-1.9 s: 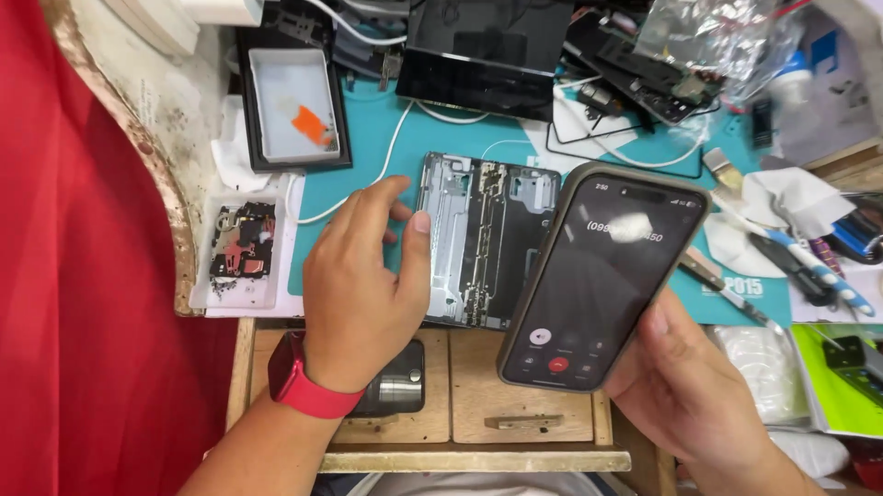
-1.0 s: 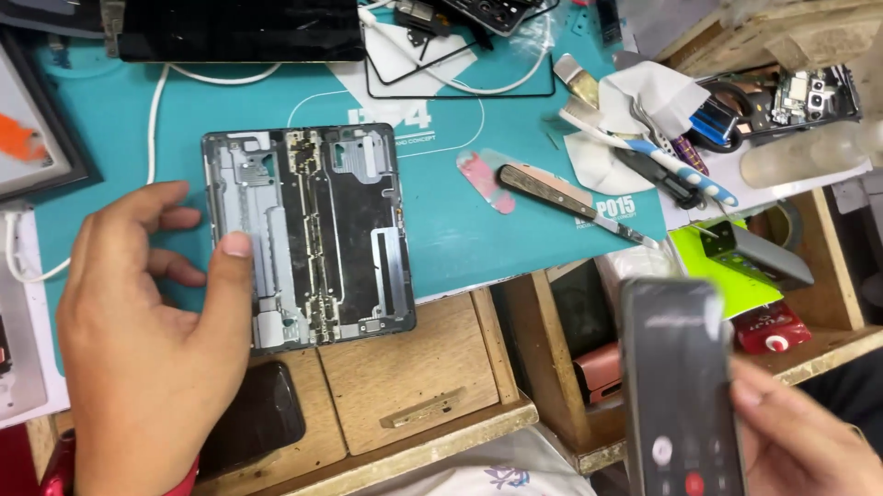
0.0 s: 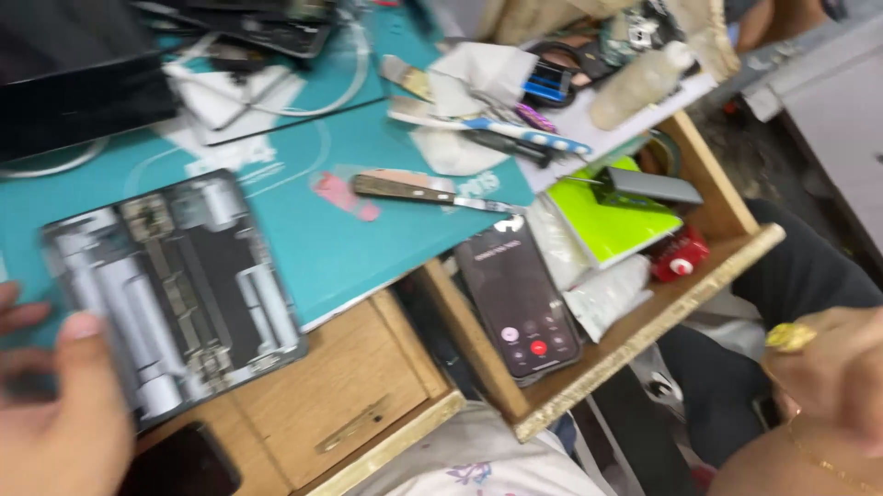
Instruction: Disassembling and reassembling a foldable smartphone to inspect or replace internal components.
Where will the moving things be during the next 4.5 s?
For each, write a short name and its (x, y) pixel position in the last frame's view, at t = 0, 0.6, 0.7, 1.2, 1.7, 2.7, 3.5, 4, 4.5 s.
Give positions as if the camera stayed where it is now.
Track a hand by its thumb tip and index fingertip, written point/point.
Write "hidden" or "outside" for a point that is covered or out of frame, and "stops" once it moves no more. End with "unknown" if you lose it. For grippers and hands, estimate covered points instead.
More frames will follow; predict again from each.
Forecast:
foldable phone chassis: (177, 293) (140, 309) (159, 298) (129, 314) (213, 349) (270, 357) (115, 362) (120, 323) (122, 325)
black foldable display panel: (76, 80) (76, 80) (76, 80) (76, 80) (76, 80) (76, 80) (76, 80) (83, 58) (88, 58)
left hand: (80, 313)/(17, 289) (77, 336)/(37, 293) (80, 337)/(50, 294) outside/(33, 283) (2, 369)/(102, 292) (82, 385)/(191, 300) outside/(104, 281) outside/(44, 278) outside/(40, 281)
right hand: (872, 412)/(876, 428) (320, 328)/(318, 341) (312, 324)/(314, 325) (344, 300)/(329, 271) (371, 248)/(344, 245) (333, 294)/(349, 221) (248, 114)/(254, 97) outside outside

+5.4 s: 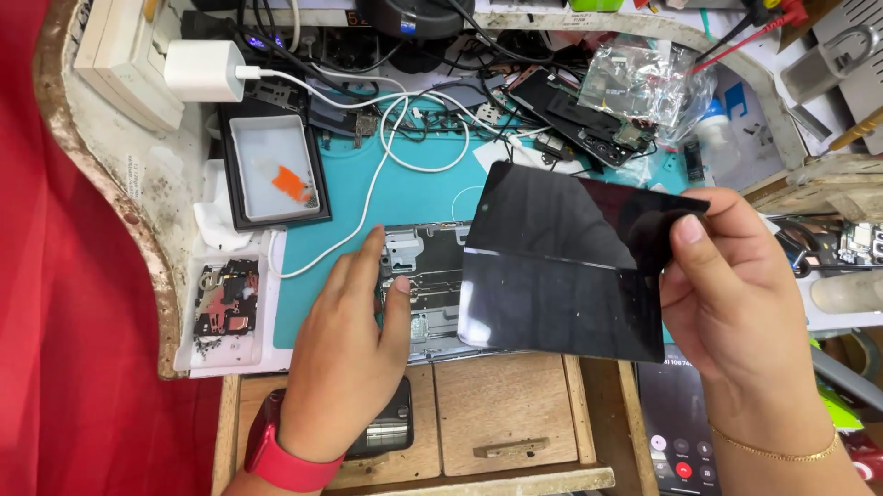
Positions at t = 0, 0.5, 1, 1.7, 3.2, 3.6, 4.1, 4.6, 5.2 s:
foldable phone chassis: (439, 287) (442, 255) (442, 255) (442, 255) (442, 255) (442, 255) (442, 255) (442, 255) (465, 290)
black foldable display panel: (568, 265) (537, 320) (519, 339) (492, 298) (506, 349) (517, 329) (528, 337) (544, 328) (705, 193)
left hand: (401, 285)/(378, 227) (434, 325)/(470, 249) (453, 326)/(473, 254) (421, 339)/(433, 263) (435, 331)/(455, 274) (406, 329)/(409, 288) (433, 321)/(448, 315) (443, 327)/(438, 274) (376, 254)/(372, 266)
right hand: (686, 227)/(681, 207) (640, 269)/(628, 249) (617, 281)/(598, 258) (461, 486)/(431, 385) (572, 313)/(553, 299) (596, 291)/(561, 267) (589, 298)/(548, 277) (591, 299)/(551, 266) (716, 236)/(688, 200)

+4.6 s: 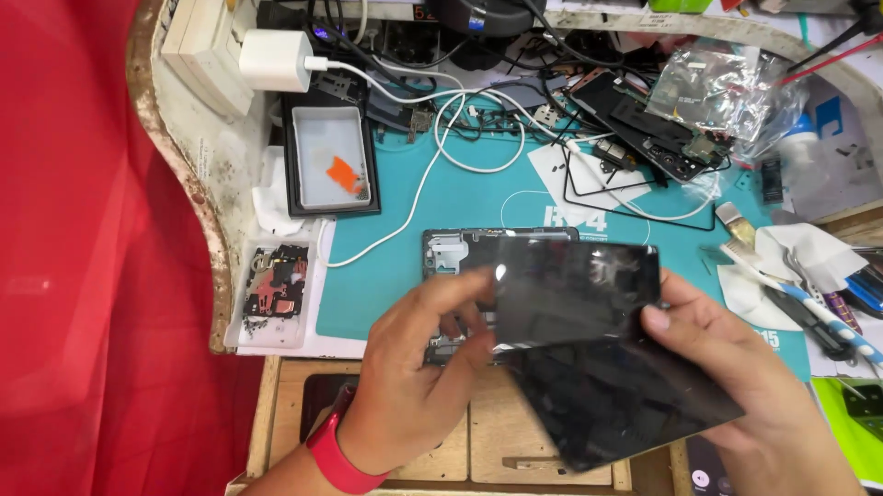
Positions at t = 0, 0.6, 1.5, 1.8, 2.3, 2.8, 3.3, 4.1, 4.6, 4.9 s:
foldable phone chassis: (472, 269) (505, 298) (519, 286) (560, 263) (587, 284) (598, 308) (603, 314) (599, 310) (577, 259) (556, 262)
black foldable display panel: (593, 344) (784, 211) (872, 175) (796, 229) (593, 359) (611, 370) (616, 372) (621, 369) (582, 342) (575, 335)
left hand: (485, 332)/(488, 278) (420, 249)/(414, 261) (438, 212)/(445, 206) (450, 231)/(451, 205) (459, 280)/(465, 283) (465, 303)/(465, 317) (474, 315)/(469, 320) (467, 313)/(469, 316) (458, 280)/(480, 276) (447, 272)/(467, 268)
right hand: (646, 319)/(601, 279) (793, 264)/(762, 221) (882, 255)/(859, 204) (858, 276)/(832, 215) (668, 356)/(666, 345) (663, 361)/(676, 354) (654, 343)/(675, 358) (657, 345)/(682, 355) (666, 310)/(689, 291) (663, 300)/(668, 286)

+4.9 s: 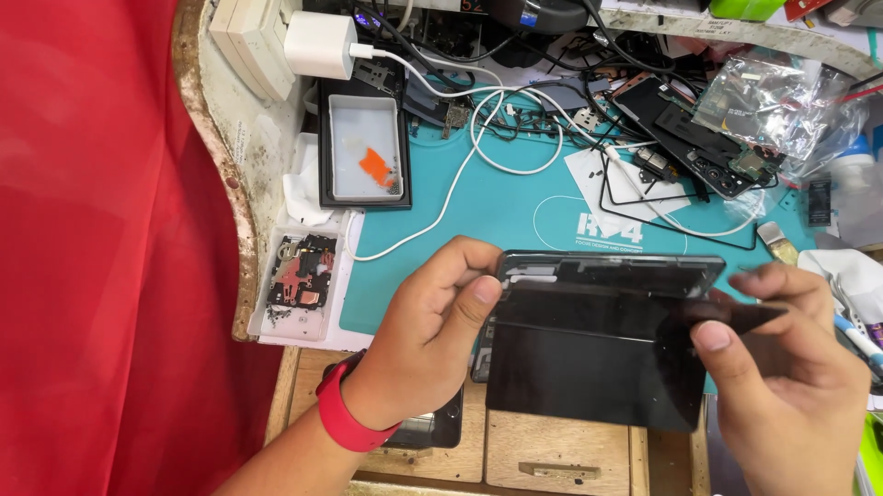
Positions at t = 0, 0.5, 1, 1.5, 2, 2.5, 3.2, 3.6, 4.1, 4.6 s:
foldable phone chassis: (604, 280) (492, 383) (493, 377) (496, 371) (497, 373) (493, 371) (493, 373) (500, 368) (509, 374) (513, 372)
black foldable display panel: (607, 351) (615, 355) (611, 356) (612, 355) (612, 354) (609, 355) (607, 355) (617, 353) (629, 353) (630, 353)
left hand: (490, 282)/(506, 278) (504, 283)/(519, 290) (510, 283)/(528, 273) (510, 282)/(530, 279) (510, 282)/(529, 279) (507, 284)/(526, 278) (507, 288)/(529, 267) (508, 308)/(536, 251) (510, 325)/(527, 276) (511, 325)/(527, 284)
right hand: (706, 323)/(710, 309) (699, 320)/(666, 297) (684, 318)/(652, 313) (680, 325)/(652, 306) (683, 326)/(652, 306) (691, 323)/(652, 315) (679, 321)/(649, 311) (691, 318)/(657, 290) (701, 314)/(670, 305) (703, 312)/(668, 293)

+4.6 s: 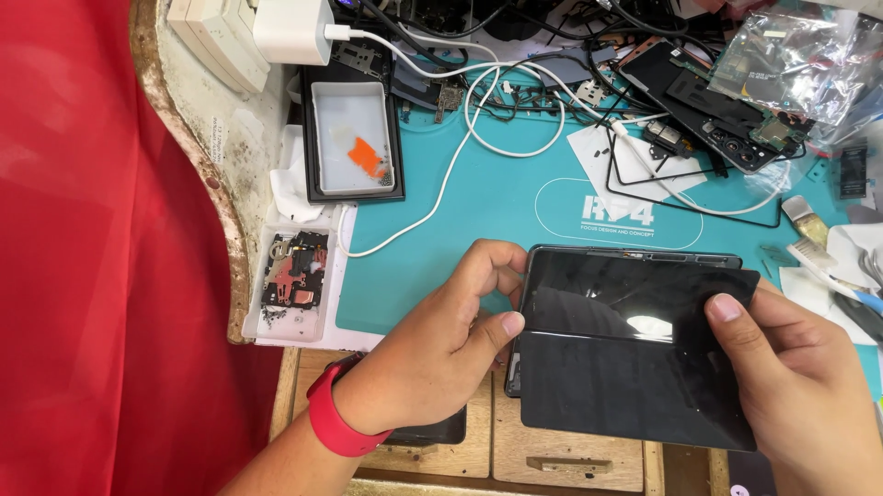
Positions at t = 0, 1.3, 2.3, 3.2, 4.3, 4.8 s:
left hand: (510, 317)/(527, 274) (510, 315)/(528, 274) (499, 303)/(532, 267) (537, 301)/(520, 287) (489, 276)/(526, 278) (493, 278)/(525, 277)

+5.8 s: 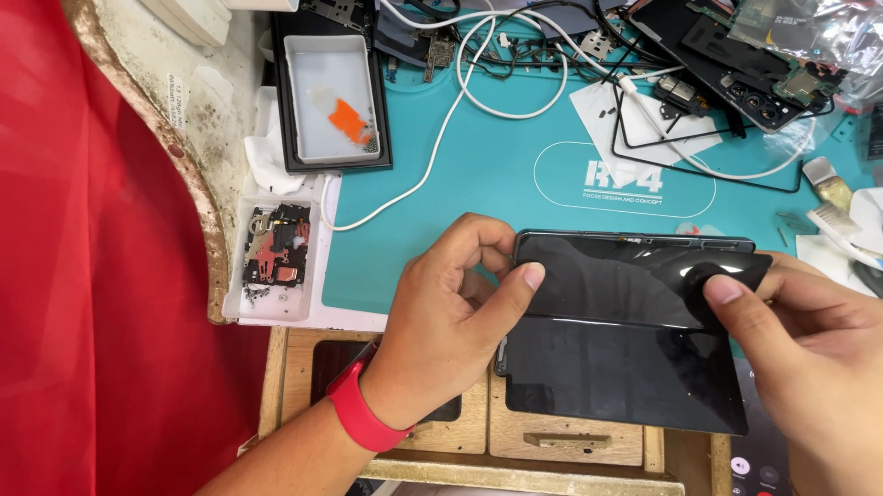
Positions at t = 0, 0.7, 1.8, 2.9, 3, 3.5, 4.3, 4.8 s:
foldable phone chassis: (502, 351) (501, 349) (615, 316) (614, 320) (612, 319) (609, 321) (639, 324) (737, 345)
left hand: (534, 270)/(512, 266) (534, 272)/(513, 267) (528, 269)/(506, 267) (521, 265)/(500, 267) (520, 264)/(499, 265) (521, 269)/(500, 267) (534, 285)/(515, 259) (621, 390)/(630, 326)
right hand: (720, 281)/(736, 336) (717, 273)/(738, 332) (709, 272)/(726, 304) (710, 279)/(758, 266) (708, 282)/(741, 268) (721, 280)/(740, 283) (761, 301)/(795, 270) outside

